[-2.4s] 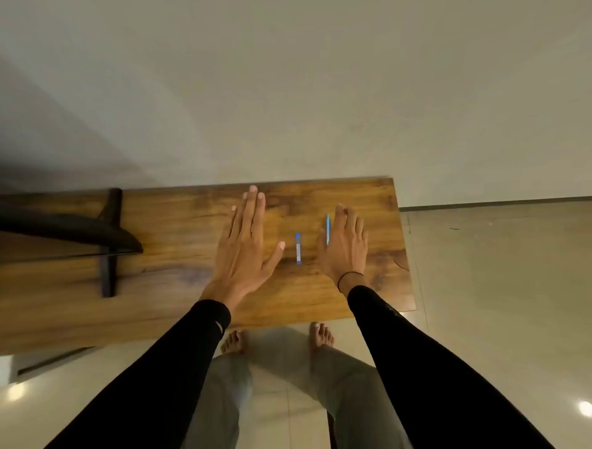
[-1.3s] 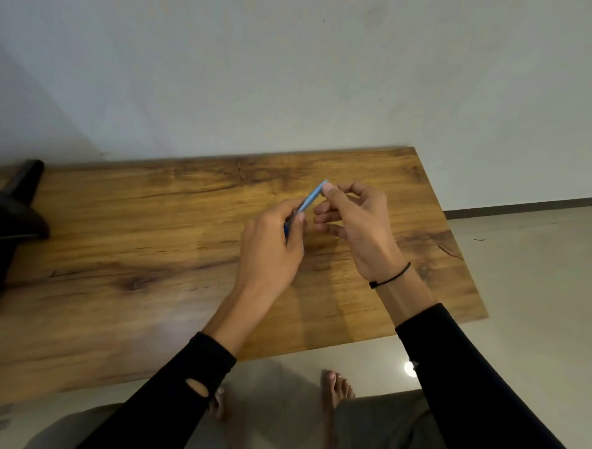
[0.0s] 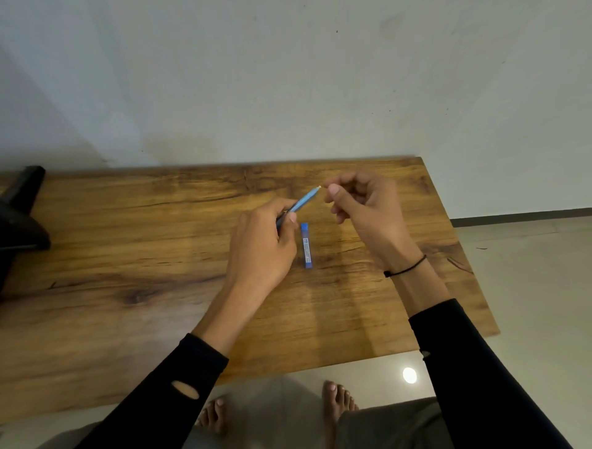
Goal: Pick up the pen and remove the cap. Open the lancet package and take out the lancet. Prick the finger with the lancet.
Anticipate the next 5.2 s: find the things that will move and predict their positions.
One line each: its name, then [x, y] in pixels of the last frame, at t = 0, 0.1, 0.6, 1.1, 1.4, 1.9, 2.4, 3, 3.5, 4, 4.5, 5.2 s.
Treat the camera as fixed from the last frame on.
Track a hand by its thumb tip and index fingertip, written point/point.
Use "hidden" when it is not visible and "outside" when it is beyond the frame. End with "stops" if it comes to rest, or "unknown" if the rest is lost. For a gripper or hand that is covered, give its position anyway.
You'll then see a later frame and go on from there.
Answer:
blue mechanical pencil: [292, 210] [294, 210] [292, 211] [275, 224] [276, 225] hidden hidden hidden hidden hidden hidden [307, 224]
translucent purple lead case: [306, 247] [306, 247] [306, 247] [306, 247] [306, 247] [300, 214] [296, 223] [299, 223] [293, 212] [327, 210] [333, 213] [333, 208]
small blue lead case cap: [304, 227] [304, 227] [304, 227] [304, 227] [304, 224] [305, 219] [305, 213] [319, 202] [315, 241] stops
tiny white pencil eraser: [319, 187] [321, 187] [336, 208] [348, 225] hidden hidden hidden hidden hidden hidden hidden hidden
left hand: [292, 210]/[301, 198] [295, 211]/[303, 196] [289, 210]/[298, 204] [271, 219]/[273, 212] [273, 220]/[269, 213] [296, 199]/[302, 221] [299, 218]/[310, 223] [300, 218]/[310, 230] [292, 208]/[306, 209] [349, 215]/[356, 199] [347, 218]/[360, 201] [338, 213]/[352, 198]
right hand: [332, 187]/[329, 184] [324, 190]/[322, 189] [355, 201]/[358, 208] [347, 204]/[360, 212] [302, 222]/[320, 228] [292, 210]/[308, 225] [311, 201]/[310, 207] [321, 200]/[323, 206] [320, 222]/[323, 227] [406, 157]/[336, 143] [434, 146]/[348, 131] [444, 146]/[349, 129]

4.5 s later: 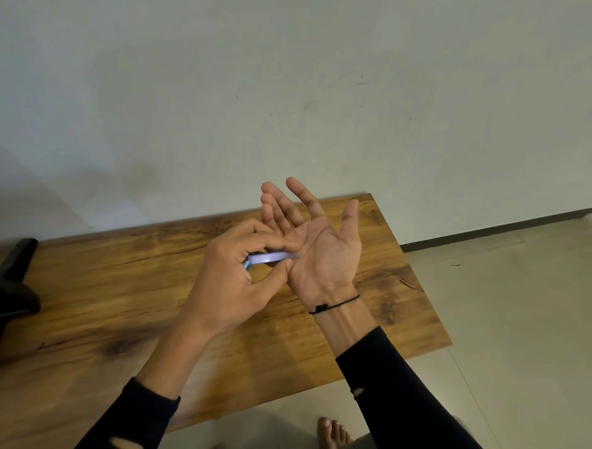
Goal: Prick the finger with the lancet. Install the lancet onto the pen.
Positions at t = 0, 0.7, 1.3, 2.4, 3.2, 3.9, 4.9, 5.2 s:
blue mechanical pencil: hidden [246, 270] [246, 270] [246, 270] hidden hidden [250, 255] [249, 253]
translucent purple lead case: [272, 257] [268, 254] [267, 262] [276, 298] [268, 304] [262, 308] stops
thin pencil lead: hidden [300, 255] [305, 246] [305, 248] [303, 252] [264, 232] [279, 229] [274, 233]
left hand: [287, 259]/[295, 245] [278, 257]/[286, 244] [275, 265]/[283, 249] [284, 293]/[283, 288] [295, 257]/[295, 253] [255, 234]/[256, 237] [255, 255]/[253, 253] [257, 255]/[253, 250]
right hand: [349, 195]/[285, 188] [356, 195]/[287, 186] [367, 196]/[295, 180] [385, 204]/[321, 183] [376, 202]/[308, 186] [271, 227]/[269, 227] [288, 221]/[288, 222] [280, 223]/[279, 225]

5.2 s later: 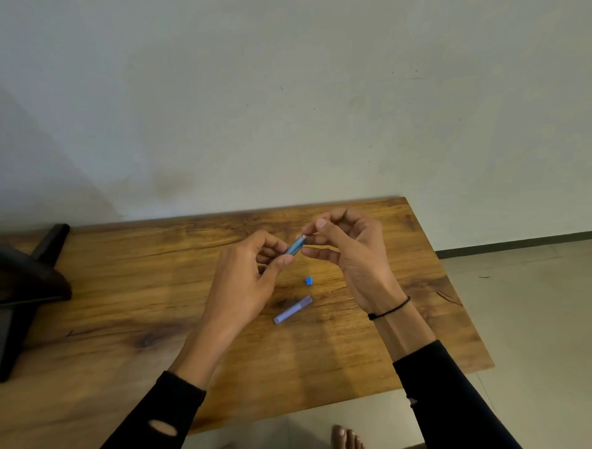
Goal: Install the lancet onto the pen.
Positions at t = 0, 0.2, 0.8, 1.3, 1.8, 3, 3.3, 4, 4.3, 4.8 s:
clear blue pencil end cap: hidden hidden hidden [325, 252] [325, 252] hidden hidden hidden [312, 238] [309, 246]
tiny white pencil eraser: [340, 264] [340, 264] [340, 264] [340, 264] hidden [309, 245] [307, 248] [310, 244] [304, 244] hidden
right hand: [319, 223]/[318, 225] [318, 225]/[316, 228] [309, 234]/[308, 235] [359, 253]/[350, 250] [339, 261]/[341, 261] [314, 242]/[314, 239] [309, 247]/[310, 244] [333, 255]/[326, 256] [313, 241]/[313, 233] [311, 249]/[309, 241]

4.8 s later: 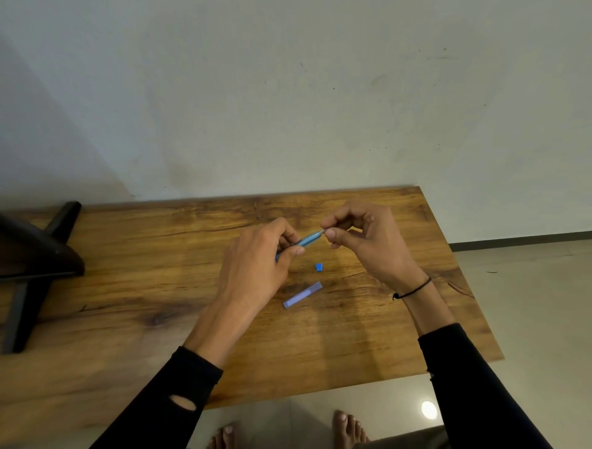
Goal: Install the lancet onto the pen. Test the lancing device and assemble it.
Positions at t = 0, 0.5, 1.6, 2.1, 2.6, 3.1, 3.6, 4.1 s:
blue mechanical pencil: [299, 245] [311, 221] outside outside outside [424, 150] [353, 212] [345, 259]
clear blue pencil end cap: [323, 231] [333, 203] outside outside outside [450, 71] [350, 163] [338, 227]
left hand: [304, 246]/[298, 238] [306, 220]/[315, 216] [244, 88]/[277, 109] [267, 99]/[291, 117] [286, 125]/[293, 128] [389, 190]/[380, 191] [341, 238]/[333, 239] [323, 286]/[312, 272]
right hand: [324, 234]/[324, 226] [322, 212]/[317, 209] outside outside outside [440, 82]/[401, 98] [340, 205]/[352, 200] [336, 249]/[347, 236]

